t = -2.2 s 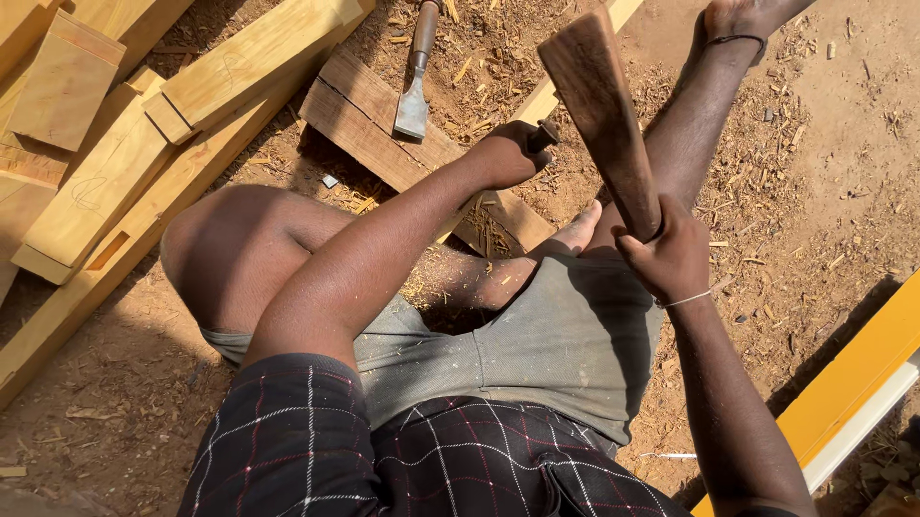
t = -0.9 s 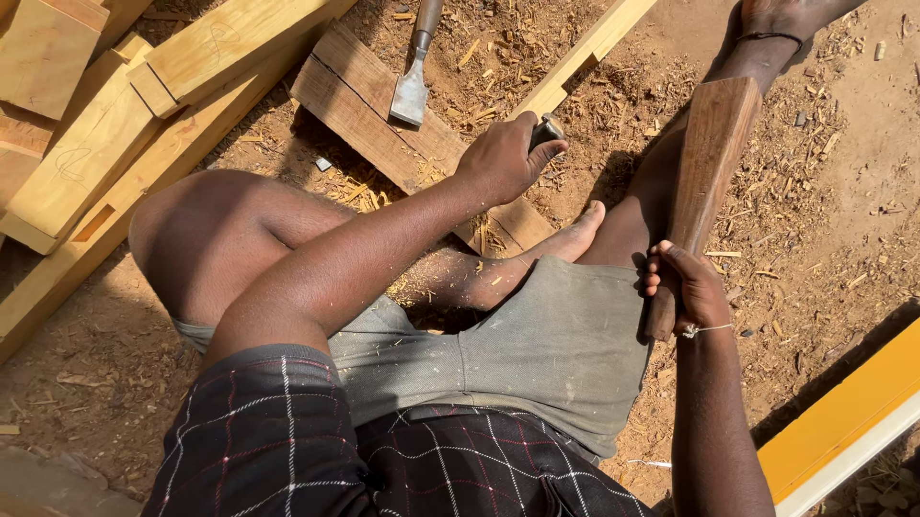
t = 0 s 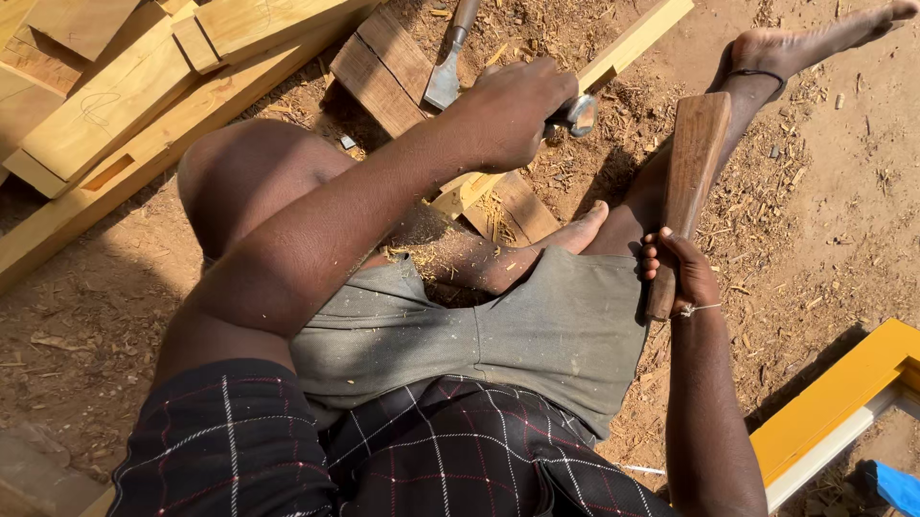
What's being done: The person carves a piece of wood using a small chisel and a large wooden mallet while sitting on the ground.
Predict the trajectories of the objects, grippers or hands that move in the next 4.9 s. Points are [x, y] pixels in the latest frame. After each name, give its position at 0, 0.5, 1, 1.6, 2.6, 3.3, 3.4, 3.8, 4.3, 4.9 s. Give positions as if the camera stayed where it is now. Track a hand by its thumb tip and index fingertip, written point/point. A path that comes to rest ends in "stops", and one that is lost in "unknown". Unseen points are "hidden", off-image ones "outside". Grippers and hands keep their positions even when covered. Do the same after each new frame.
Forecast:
large wooden mallet: [687, 198] [729, 181] [846, 293] [859, 258] outside [647, 188] [649, 199] [670, 202] [756, 219] [801, 272]
small black-handled chisel: [569, 115] [532, 101] [537, 132] [526, 153] [495, 154] [550, 176] [556, 161] [570, 113] [547, 145] [551, 155]
left hand: [540, 127]/[563, 93] [566, 126]/[559, 94] [569, 152]/[552, 145] [549, 170]/[538, 153] [521, 169]/[524, 165] [543, 201]/[550, 192] [567, 185]/[563, 176] [602, 133]/[588, 131] [571, 165]/[563, 144] [570, 180]/[550, 175]
right hand: [665, 231]/[652, 241] [646, 252]/[659, 258] [913, 275]/[888, 265] [731, 231]/[790, 229] [684, 225]/[710, 236] [610, 265]/[624, 259] [610, 270]/[625, 266] [615, 267]/[632, 268] [683, 242]/[696, 250] [700, 246]/[737, 252]

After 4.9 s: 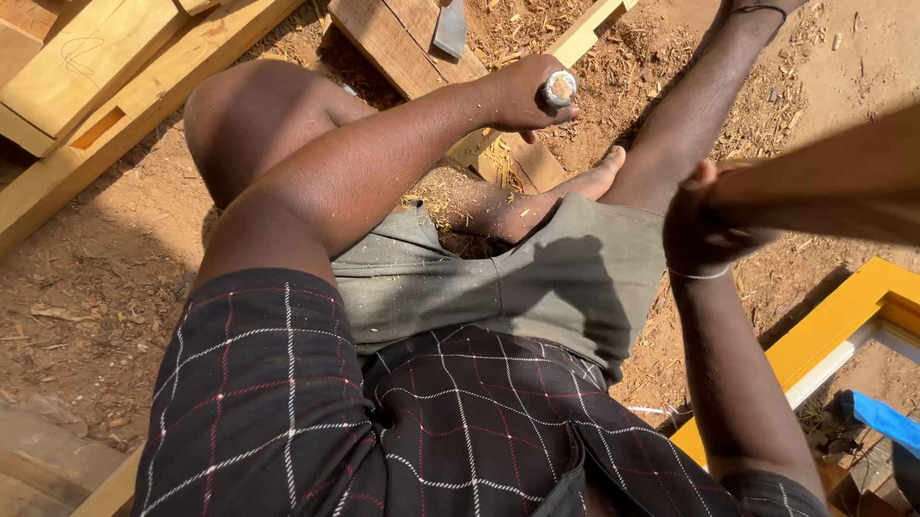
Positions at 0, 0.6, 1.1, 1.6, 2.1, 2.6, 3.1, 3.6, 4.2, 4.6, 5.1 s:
large wooden mallet: [834, 187] [692, 145] [693, 135] [730, 103] [680, 37] [890, 165] [662, 24] [919, 222] outside [673, 108] [688, 131]
small black-handled chisel: [553, 96] [528, 136] [556, 89] [533, 47] [536, 82] [535, 84] [525, 94] [537, 95] [553, 88] [522, 107] [557, 63]
left hand: [576, 122]/[553, 119] [562, 139]/[541, 139] [587, 97]/[559, 105] [572, 56]/[556, 53] [553, 101]/[538, 101] [559, 101]/[542, 92] [539, 115]/[531, 107] [540, 123]/[543, 102] [559, 110]/[556, 88] [558, 125]/[529, 120] [584, 82]/[564, 82]
right hand: [722, 172]/[762, 175] [642, 224]/[656, 224] [647, 213]/[661, 216] [650, 219]/[670, 213] [648, 158]/[691, 146] [700, 182]/[728, 184] [639, 160]/[676, 151] [699, 168]/[739, 170] [735, 139]/[749, 151] [649, 221]/[677, 205] [641, 230]/[653, 223]

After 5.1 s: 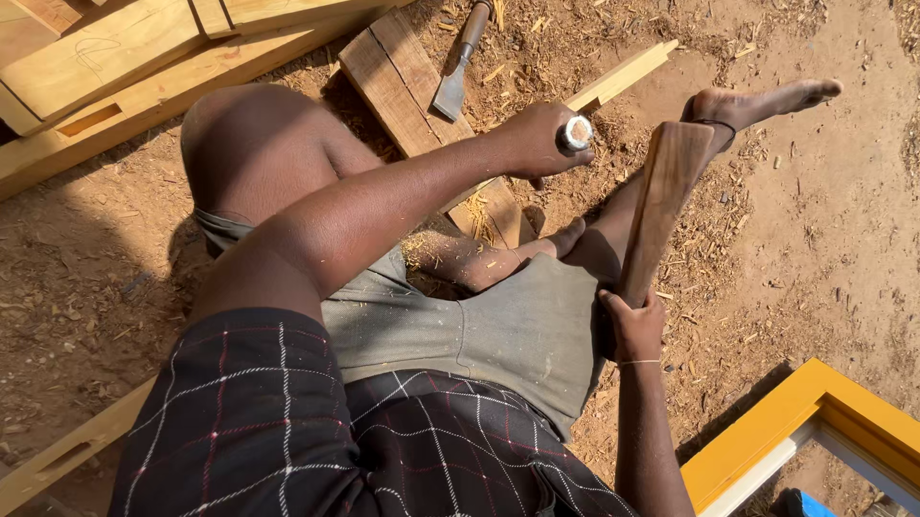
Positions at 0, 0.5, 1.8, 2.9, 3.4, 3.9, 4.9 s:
large wooden mallet: [655, 223] [833, 319] [683, 195] [560, 122] [774, 144] [819, 264] [600, 194]
small black-handled chisel: [569, 139] [556, 148] [550, 185] hidden [527, 142] [532, 155] [508, 147]
left hand: [590, 161]/[570, 156] [578, 159]/[558, 155] [556, 190]/[539, 192] [548, 145]/[536, 138] [544, 163]/[536, 155] [545, 178]/[540, 167] [535, 164]/[511, 164]
right hand: [603, 298]/[614, 294] [730, 291]/[753, 289] [594, 293]/[611, 286] [635, 199]/[660, 200] [662, 206]/[677, 212] [767, 223]/[793, 230] [566, 256]/[566, 257]

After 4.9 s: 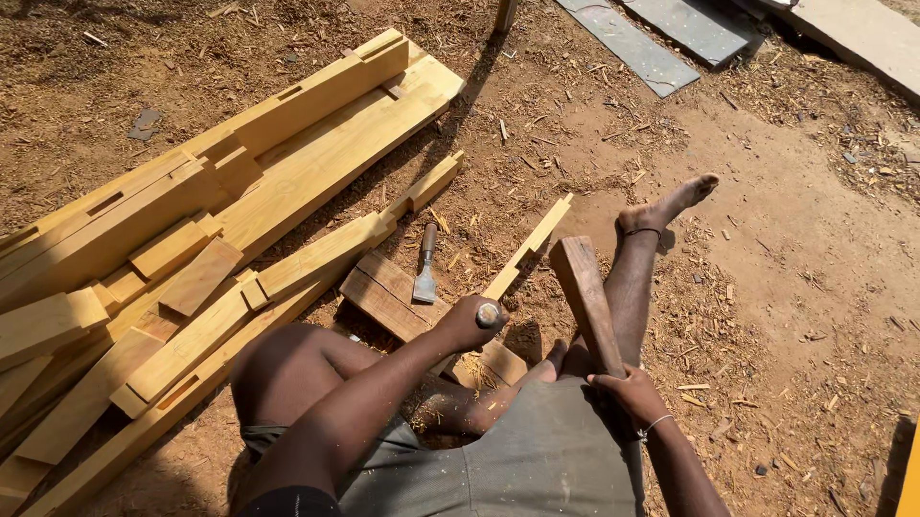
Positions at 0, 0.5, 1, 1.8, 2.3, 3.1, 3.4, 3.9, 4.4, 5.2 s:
large wooden mallet: [591, 316] [587, 320] [593, 314] [606, 315] [604, 300] [603, 314] [620, 302] [706, 290] [607, 306] [618, 312]
small black-handled chisel: [486, 317] [496, 286] [480, 296] [490, 297] [455, 337] [462, 331] [483, 315] [522, 291] [514, 287] [485, 256]
left hand: [511, 320]/[494, 328] [509, 295]/[501, 297] [490, 308]/[491, 285] [519, 297]/[502, 286] [496, 332]/[480, 333] [503, 318]/[486, 319] [512, 311]/[493, 313] [539, 297]/[532, 289] [539, 285]/[517, 295] [501, 259]/[487, 255]
right hand: [592, 381]/[595, 381] [585, 373]/[592, 379] [594, 364]/[600, 372] [600, 356]/[609, 364] [602, 348]/[606, 358] [605, 349]/[601, 358] [605, 354]/[612, 361] [661, 308]/[665, 314] [610, 385]/[623, 378] [617, 356]/[615, 364]

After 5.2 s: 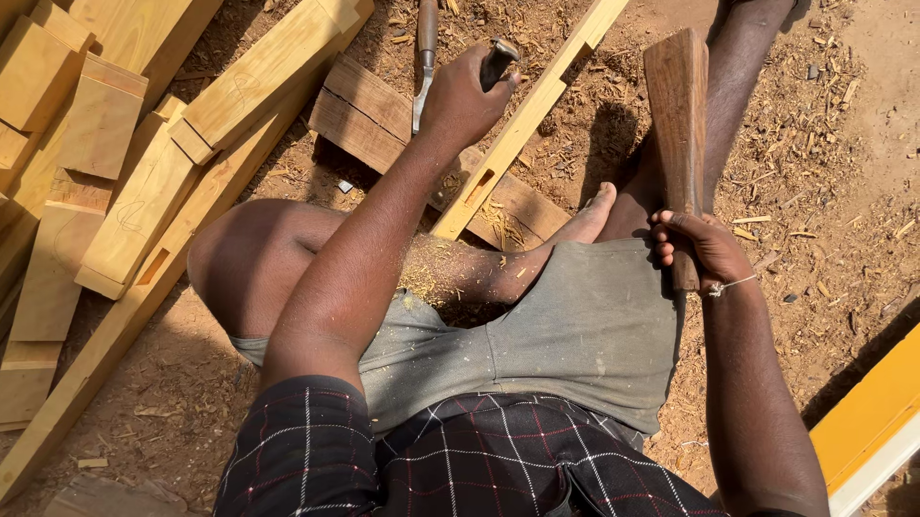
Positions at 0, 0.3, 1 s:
large wooden mallet: [680, 151] [673, 151] [661, 155]
small black-handled chisel: [490, 70] [422, 64] [407, 82]
left hand: [510, 80]/[491, 74] [420, 96]/[406, 63] [285, 95]/[242, 41]
right hand: [665, 214]/[661, 222] [667, 204]/[658, 213] [664, 191]/[649, 206]

